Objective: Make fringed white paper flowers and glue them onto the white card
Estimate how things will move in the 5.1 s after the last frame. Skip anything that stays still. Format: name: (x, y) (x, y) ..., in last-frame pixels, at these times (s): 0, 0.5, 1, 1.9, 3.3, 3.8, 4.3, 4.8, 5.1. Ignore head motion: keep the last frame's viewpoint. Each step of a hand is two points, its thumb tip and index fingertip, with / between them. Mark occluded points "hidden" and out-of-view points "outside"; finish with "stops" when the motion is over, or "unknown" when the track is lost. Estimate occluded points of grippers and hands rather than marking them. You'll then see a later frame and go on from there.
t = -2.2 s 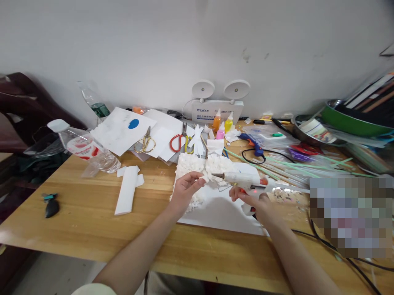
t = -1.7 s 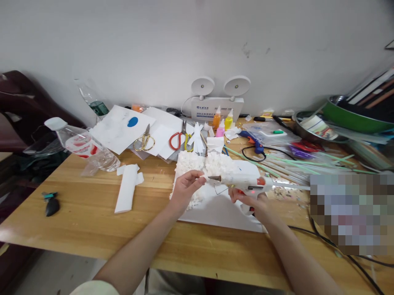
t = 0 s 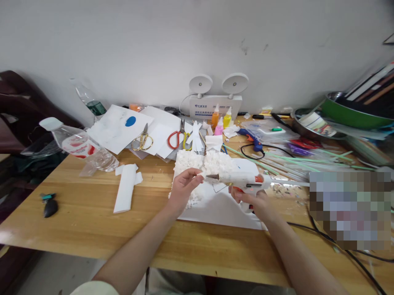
white hot glue gun: (241, 177) (241, 178) (241, 177) (240, 177) (250, 149) (254, 154) stops
small white paper flower: (203, 175) (203, 176) (204, 176) (203, 176) (190, 167) (195, 187) (198, 202) hidden hidden
left hand: (201, 177)/(201, 175) (201, 176)/(201, 174) (201, 177)/(202, 176) (201, 176)/(201, 174) (189, 169)/(189, 169) (194, 189)/(195, 188) (196, 205)/(197, 204) (202, 201)/(199, 201) (201, 198)/(200, 199)
right hand: (235, 193)/(236, 197) (234, 194)/(235, 196) (235, 192)/(237, 197) (235, 193)/(232, 193) (244, 152)/(252, 151) (229, 187)/(222, 180) (216, 195)/(206, 186) (231, 188)/(223, 181) (233, 189)/(225, 181)

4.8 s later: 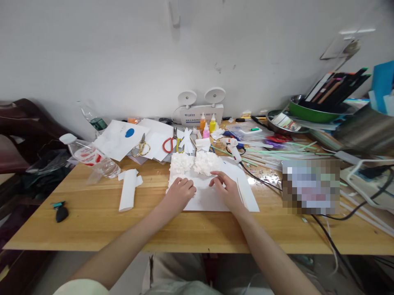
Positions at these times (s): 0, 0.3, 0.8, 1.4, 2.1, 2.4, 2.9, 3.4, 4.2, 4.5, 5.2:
flat wooden stick: (241, 192) (241, 192) (241, 192) (241, 192) (241, 192) (241, 192) (241, 192) (240, 191) (200, 198) stops
right hand: (216, 179)/(211, 174) (217, 179)/(211, 174) (217, 179)/(212, 174) (202, 191)/(201, 190) (201, 189)/(200, 190) (202, 188)/(201, 190) (200, 189)/(199, 190) (245, 195)/(243, 193) (208, 200)/(206, 202) stops

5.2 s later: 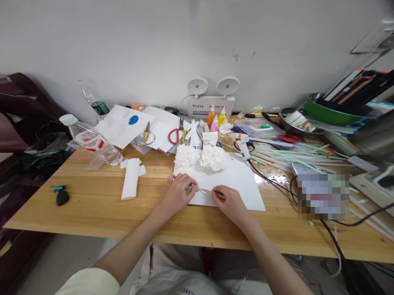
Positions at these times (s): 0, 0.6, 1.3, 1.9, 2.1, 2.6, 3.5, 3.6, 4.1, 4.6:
flat wooden stick: (206, 191) (207, 194) (206, 195) (207, 191) (207, 191) (210, 195) (238, 204) (238, 206) (236, 200) (257, 179)
left hand: (193, 186)/(196, 187) (198, 187)/(198, 188) (197, 188)/(198, 189) (196, 186)/(198, 189) (197, 187)/(198, 189) (198, 186)/(198, 188) (227, 198)/(225, 200) (226, 201)/(224, 205) (189, 193)/(187, 204) (150, 175)/(152, 173)
right hand: (214, 193)/(211, 196) (215, 195)/(211, 198) (212, 197)/(209, 200) (213, 193)/(210, 195) (213, 193)/(210, 195) (217, 197)/(214, 199) (245, 206)/(242, 208) (245, 208)/(242, 211) (245, 200)/(242, 202) (261, 184)/(263, 182)

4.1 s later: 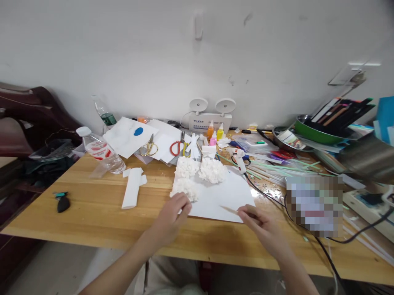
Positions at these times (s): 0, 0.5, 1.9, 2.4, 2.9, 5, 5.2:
flat wooden stick: (233, 211) (253, 193) (261, 201) stops
folded white tissue stack: (132, 188) (130, 185) (207, 216) (233, 229) (229, 246) (121, 191) (121, 191)
left hand: (189, 202)/(187, 213) (153, 184)/(155, 182) (202, 205)/(201, 193) (204, 210)/(221, 211) (200, 212)/(214, 209) unknown
right hand: (241, 212)/(239, 214) (258, 197)/(259, 195) (214, 224)/(216, 222) (263, 216)/(239, 212) unknown

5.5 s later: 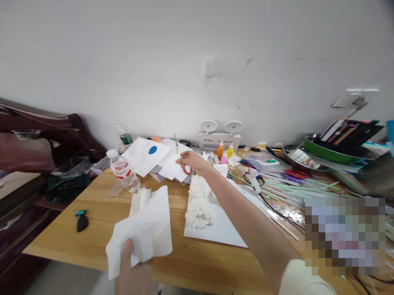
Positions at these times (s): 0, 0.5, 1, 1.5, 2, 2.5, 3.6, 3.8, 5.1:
white tissue sheet: (142, 233) (200, 168) (209, 165) (209, 164) (216, 168) (216, 168) (217, 169) (217, 168) (221, 170)
gold-handled scissors: (179, 154) (255, 181) (239, 194) (232, 193) (237, 196) (238, 196) stops
left hand: (130, 238)/(131, 224) (198, 167)/(201, 159) (204, 164)/(206, 156) (205, 164)/(212, 157) (210, 168)/(218, 162) (210, 169)/(218, 163) (211, 168)/(220, 162) (211, 168)/(220, 161) (214, 170)/(223, 164)
right hand: (177, 162)/(177, 160) (254, 179)/(244, 182) (235, 198)/(227, 196) (227, 195)/(221, 193) (233, 196)/(226, 195) (232, 196)/(226, 195) (233, 195)/(228, 198) (233, 195)/(229, 198) (237, 193)/(230, 197)

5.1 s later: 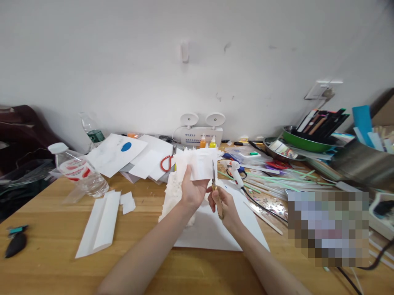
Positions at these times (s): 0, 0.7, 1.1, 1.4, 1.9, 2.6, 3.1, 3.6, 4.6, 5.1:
white tissue sheet: (197, 165) (199, 167) (199, 167) (201, 168) (205, 172) (205, 172) (206, 171) (189, 177) (197, 172) (199, 175)
gold-handled scissors: (215, 190) (217, 189) (217, 188) (219, 188) (225, 187) (225, 187) (225, 186) (220, 191) (223, 190) (223, 189)
left hand: (189, 164)/(200, 157) (192, 166)/(203, 159) (192, 166)/(202, 159) (193, 166)/(205, 160) (199, 169)/(207, 163) (199, 169)/(207, 163) (194, 169)/(205, 161) (143, 161)/(177, 155) (191, 161)/(191, 154) (196, 164)/(193, 156)
right hand: (213, 189)/(208, 194) (214, 188)/(210, 193) (213, 188)/(210, 194) (217, 188)/(212, 194) (222, 185)/(217, 195) (220, 183)/(219, 193) (222, 183)/(218, 192) (221, 194)/(213, 198) (222, 187)/(218, 200) (223, 191)/(222, 202)

